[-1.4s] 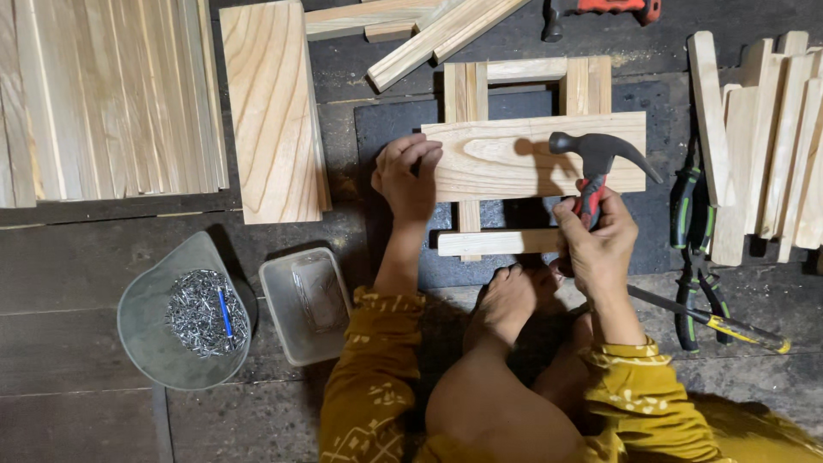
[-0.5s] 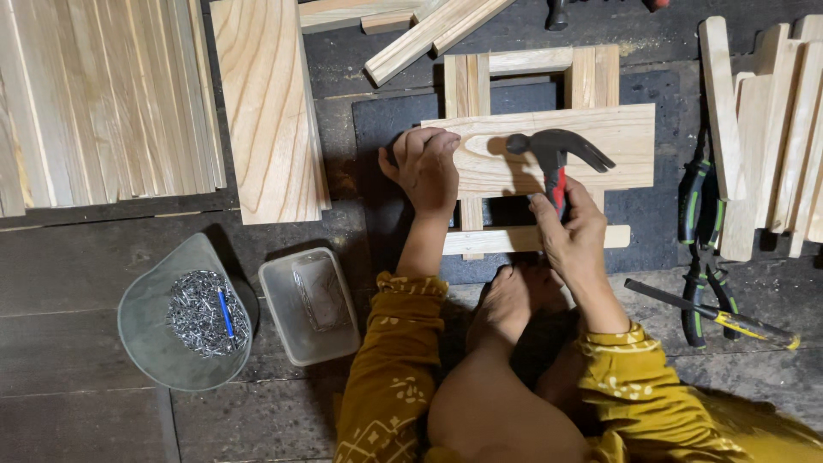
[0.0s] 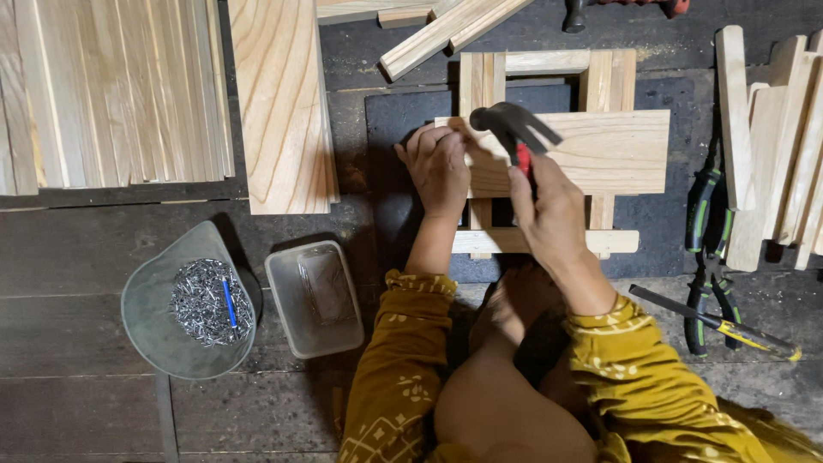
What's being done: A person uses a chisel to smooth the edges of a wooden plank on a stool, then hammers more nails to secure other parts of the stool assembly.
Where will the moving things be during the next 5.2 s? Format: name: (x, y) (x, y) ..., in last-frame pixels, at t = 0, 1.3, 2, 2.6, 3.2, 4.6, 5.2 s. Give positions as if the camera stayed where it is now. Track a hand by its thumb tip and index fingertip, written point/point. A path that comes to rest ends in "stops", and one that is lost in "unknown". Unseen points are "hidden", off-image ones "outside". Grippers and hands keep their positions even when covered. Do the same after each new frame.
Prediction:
claw hammer with red and black handle: (521, 152) (507, 146) (554, 137) (500, 158) (504, 155) (499, 156) (512, 156)
left hand: (461, 141)/(458, 142) (441, 148)/(434, 129) (443, 148)/(436, 129) (441, 148)/(435, 130) (443, 148)/(435, 130) (443, 146)/(436, 130) (443, 149)/(419, 131)
right hand: (507, 176)/(511, 162) (505, 170)/(507, 157) (550, 166)/(536, 171) (499, 178)/(500, 173) (503, 174)/(506, 155) (496, 178)/(495, 173) (513, 175)/(514, 160)

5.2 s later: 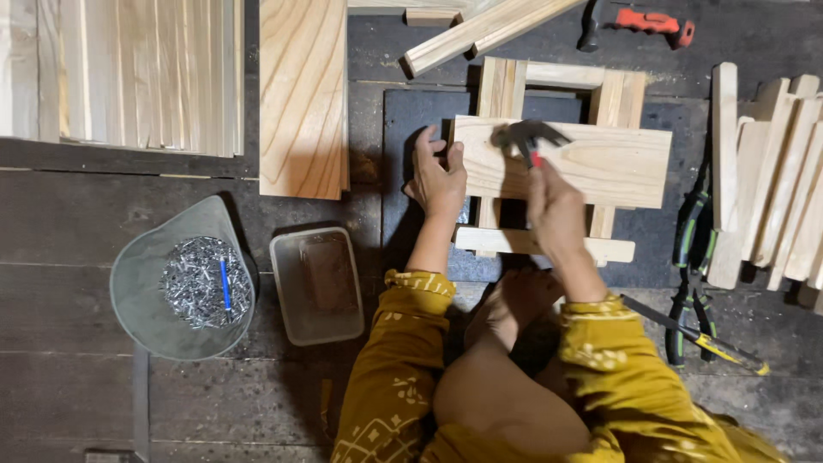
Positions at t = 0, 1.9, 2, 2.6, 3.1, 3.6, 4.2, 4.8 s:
claw hammer with red and black handle: (534, 157) (549, 170) (520, 154) (558, 141) (538, 161) (528, 171) (555, 199) (523, 195)
left hand: (460, 147)/(437, 127) (460, 146)/(423, 130) (459, 145)/(422, 130) (460, 145)/(422, 130) (462, 146)/(424, 130) (498, 204)/(492, 177) (483, 190)/(463, 171) (473, 192)/(460, 167)
right hand: (534, 175)/(534, 162) (548, 189)/(559, 188) (516, 174)/(519, 166) (552, 157)/(539, 159) (535, 180)/(533, 173) (524, 187)/(532, 170) (551, 213)/(555, 195) (514, 214)/(517, 204)

